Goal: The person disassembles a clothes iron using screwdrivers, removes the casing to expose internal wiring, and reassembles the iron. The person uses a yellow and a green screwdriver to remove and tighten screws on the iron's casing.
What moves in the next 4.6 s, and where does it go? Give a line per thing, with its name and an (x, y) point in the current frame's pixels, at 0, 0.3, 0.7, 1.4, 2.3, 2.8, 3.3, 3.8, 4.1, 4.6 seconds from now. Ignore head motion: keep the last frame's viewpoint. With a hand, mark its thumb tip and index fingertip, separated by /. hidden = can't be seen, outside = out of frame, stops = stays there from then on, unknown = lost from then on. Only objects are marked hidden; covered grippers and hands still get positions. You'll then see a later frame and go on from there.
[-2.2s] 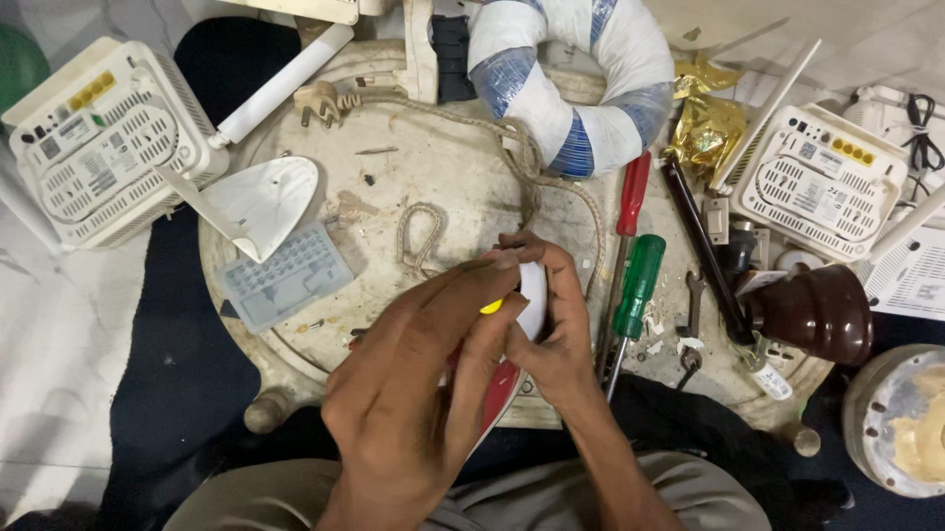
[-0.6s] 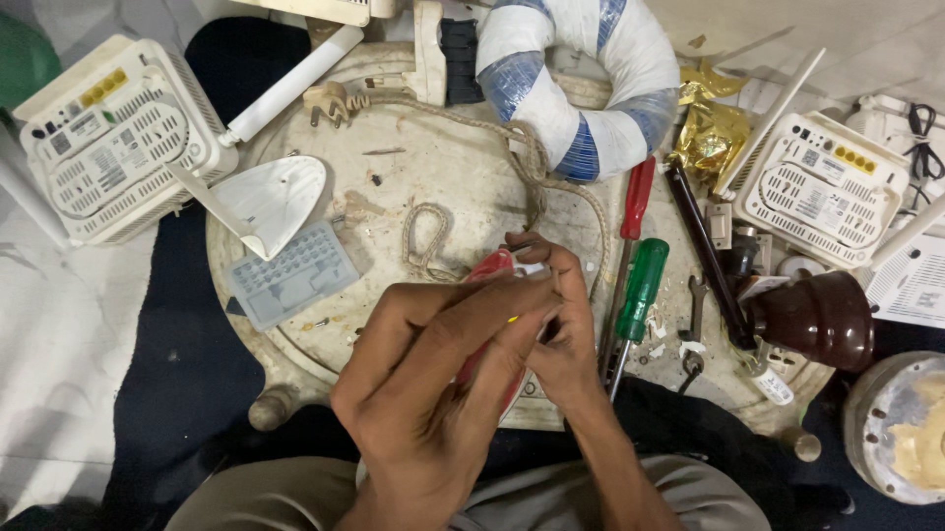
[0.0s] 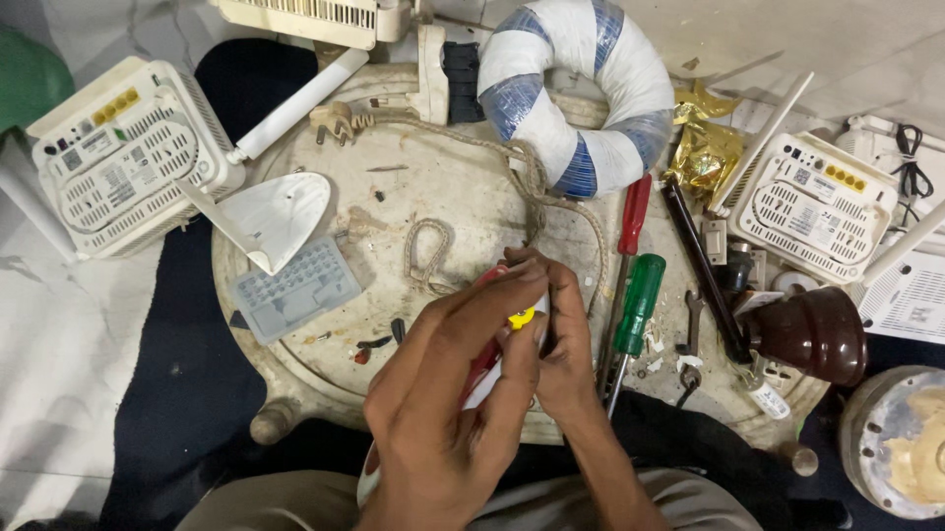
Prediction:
red and white clothes iron: (478, 372) (478, 379) (477, 384) (515, 389) (481, 377) (491, 284) (498, 278) (509, 400) (536, 325) (491, 369)
small yellow screwdriver: (520, 317) (528, 332) (522, 320) hidden (507, 342) (529, 336) (548, 332) (541, 316) (536, 306) (530, 310)
left hand: (530, 319)/(519, 266) (546, 342)/(523, 300) (521, 328)/(520, 291) (538, 333)/(533, 299) (532, 326)/(524, 301) (559, 326)/(547, 290) (570, 324)/(547, 288) (559, 313)/(540, 285) (551, 304)/(527, 250) (537, 325)/(546, 240)
right hand: (496, 326)/(524, 259) (493, 331)/(521, 270) (495, 326)/(525, 260) (490, 338)/(526, 262) (493, 336)/(525, 270) (513, 300)/(521, 264) (546, 303)/(519, 267) (479, 334)/(525, 260) (495, 323)/(524, 265) (512, 306)/(527, 260)

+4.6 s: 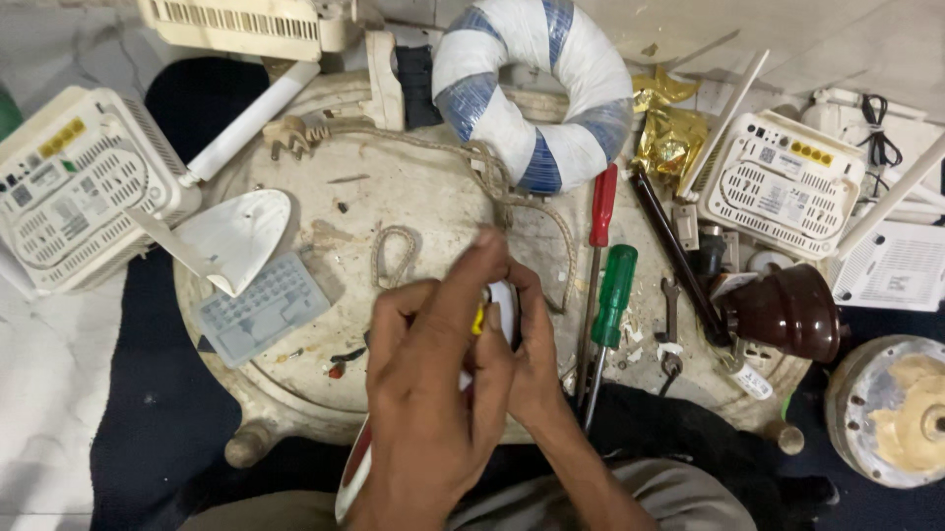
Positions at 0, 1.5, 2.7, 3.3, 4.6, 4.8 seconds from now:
red and white clothes iron: (464, 378) (441, 374) (451, 360) (461, 374) (502, 322) (499, 320)
small yellow screwdriver: (478, 317) (463, 329) (465, 308) (487, 310) (476, 295) (473, 298)
left hand: (490, 331)/(485, 247) (504, 322)/(459, 293) (494, 315)/(438, 294) (490, 321)/(469, 287) (475, 313)/(465, 254) (464, 326)/(460, 262)
right hand: (480, 313)/(493, 265) (446, 343)/(486, 269) (449, 326)/(493, 246) (460, 321)/(494, 246) (468, 315)/(492, 254) (461, 324)/(492, 254)

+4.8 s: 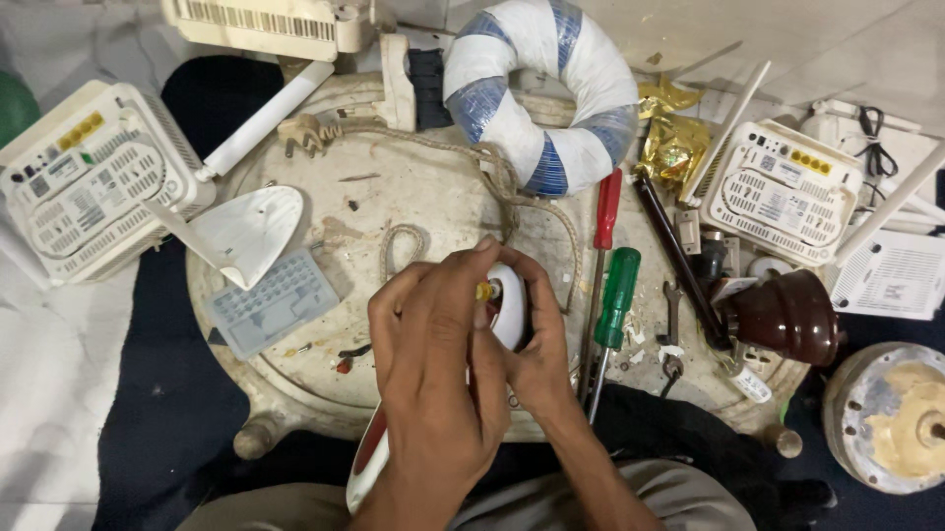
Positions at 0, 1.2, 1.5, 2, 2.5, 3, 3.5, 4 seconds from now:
red and white clothes iron: (505, 317) (477, 388) (470, 393) (471, 396) (485, 398) (479, 395) (483, 403) (486, 397)
small yellow screwdriver: (484, 292) hidden hidden hidden (459, 308) (483, 293) (488, 304) (484, 315)
left hand: (474, 320)/(473, 256) (443, 296)/(479, 284) (434, 298)/(454, 306) (440, 278)/(474, 270) (496, 302)/(481, 235) (499, 304)/(502, 234) (504, 305)/(478, 270) (495, 312)/(487, 268)
right hand: (467, 320)/(498, 251) (469, 324)/(501, 245) (463, 331)/(499, 251) (457, 342)/(496, 257) (456, 346)/(494, 257) (459, 343)/(503, 256) (451, 350)/(498, 255) (459, 340)/(500, 254)

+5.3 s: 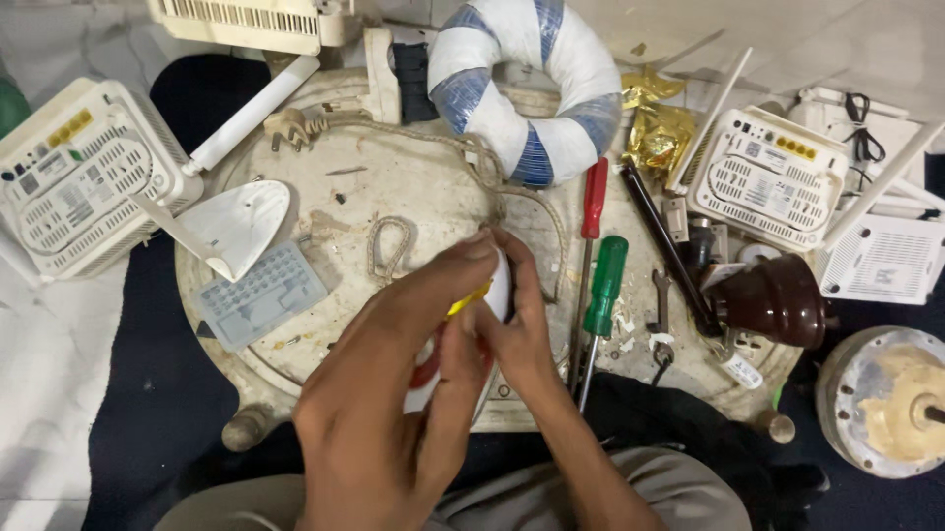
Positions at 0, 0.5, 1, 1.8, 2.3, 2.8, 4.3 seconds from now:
red and white clothes iron: (425, 369) (444, 330) (434, 353) (448, 349) (448, 349) (448, 349) (471, 344)
small yellow screwdriver: (467, 301) (529, 350) (517, 337) (527, 317) (518, 333) stops
green-handled screwdriver: (602, 305) (602, 305) (602, 305) (602, 305) (617, 292) (615, 288) (745, 240)
left hand: (466, 320)/(468, 260) (517, 382)/(497, 374) (520, 383)/(521, 371) (536, 376)/(541, 347) (557, 372)/(556, 346) (563, 366)/(557, 338) (513, 355)/(464, 292)
right hand: (472, 302)/(494, 235) (540, 239)/(495, 224) (517, 248)/(501, 231) (592, 273)/(600, 258) (586, 294)/(612, 265) (600, 292)/(625, 258) (701, 253)/(807, 230)

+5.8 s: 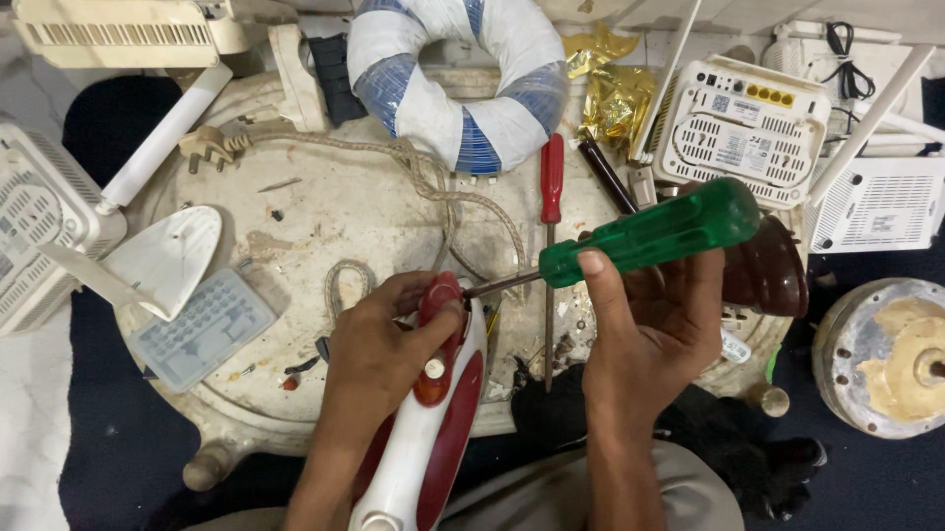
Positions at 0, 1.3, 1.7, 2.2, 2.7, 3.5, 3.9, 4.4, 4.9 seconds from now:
red and white clothes iron: (424, 413) (427, 422) (424, 406) (449, 408) (440, 418) (442, 432) (426, 414) (441, 430) (451, 428)
green-handled screwdriver: (620, 245) (498, 213) (495, 218) (489, 199) (446, 234) (422, 295) (372, 304) (373, 454) (415, 460)
left hand: (452, 313)/(433, 281) (452, 310)/(438, 285) (423, 286)/(412, 225) (547, 190)/(513, 168) (476, 208)/(489, 209) (435, 317)/(398, 260) (309, 326)/(322, 255) (389, 443)/(380, 396) outside
right hand: (590, 256)/(676, 207) (468, 283)/(490, 210) (477, 279)/(500, 209) (467, 288)/(469, 259) (446, 340)/(492, 275) (424, 354)/(460, 280) (464, 313)/(445, 281) (466, 323)/(448, 294) (457, 323)/(493, 311)

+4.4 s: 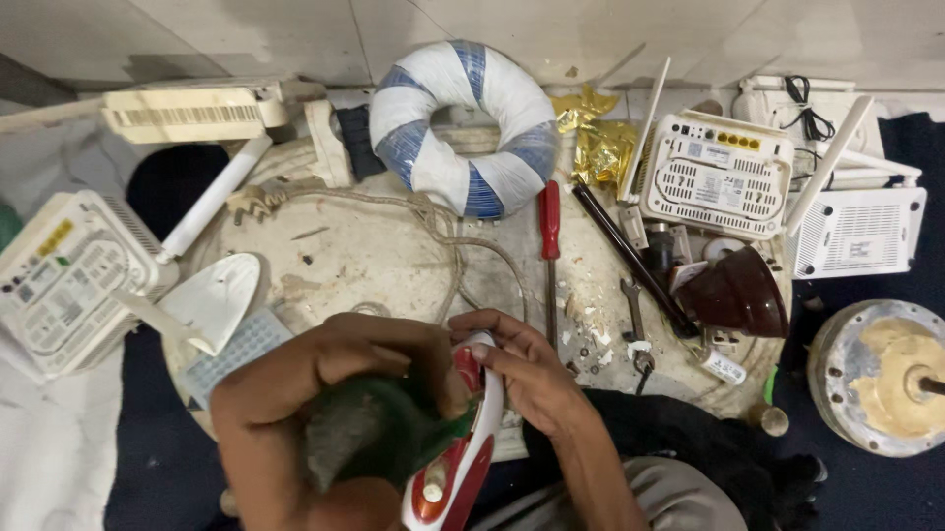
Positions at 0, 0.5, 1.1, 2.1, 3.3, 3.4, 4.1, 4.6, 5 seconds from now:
red and white clothes iron: (455, 457) (463, 455) (455, 465) (458, 461) (456, 460) (453, 460) (476, 450) (440, 477) (489, 483)
green-handled screwdriver: (391, 431) (426, 454) (390, 462) (404, 465) (366, 473) (355, 465) (398, 462) (409, 472) (402, 467)
left hand: (403, 417)/(397, 386) (303, 522)/(317, 526) (246, 480)/(323, 507) (248, 526)/(300, 524) outside/(271, 509) (283, 519)/(256, 506) (399, 473)/(324, 447) (417, 513)/(425, 395) (388, 508)/(396, 408)
right hand: (474, 352)/(458, 327) (466, 352)/(499, 340) (462, 352)/(497, 342) (460, 349)/(495, 339) (462, 345)/(497, 340) (458, 344)/(495, 338) (465, 339)/(501, 337) (468, 325)/(494, 326) (467, 314)/(494, 325)

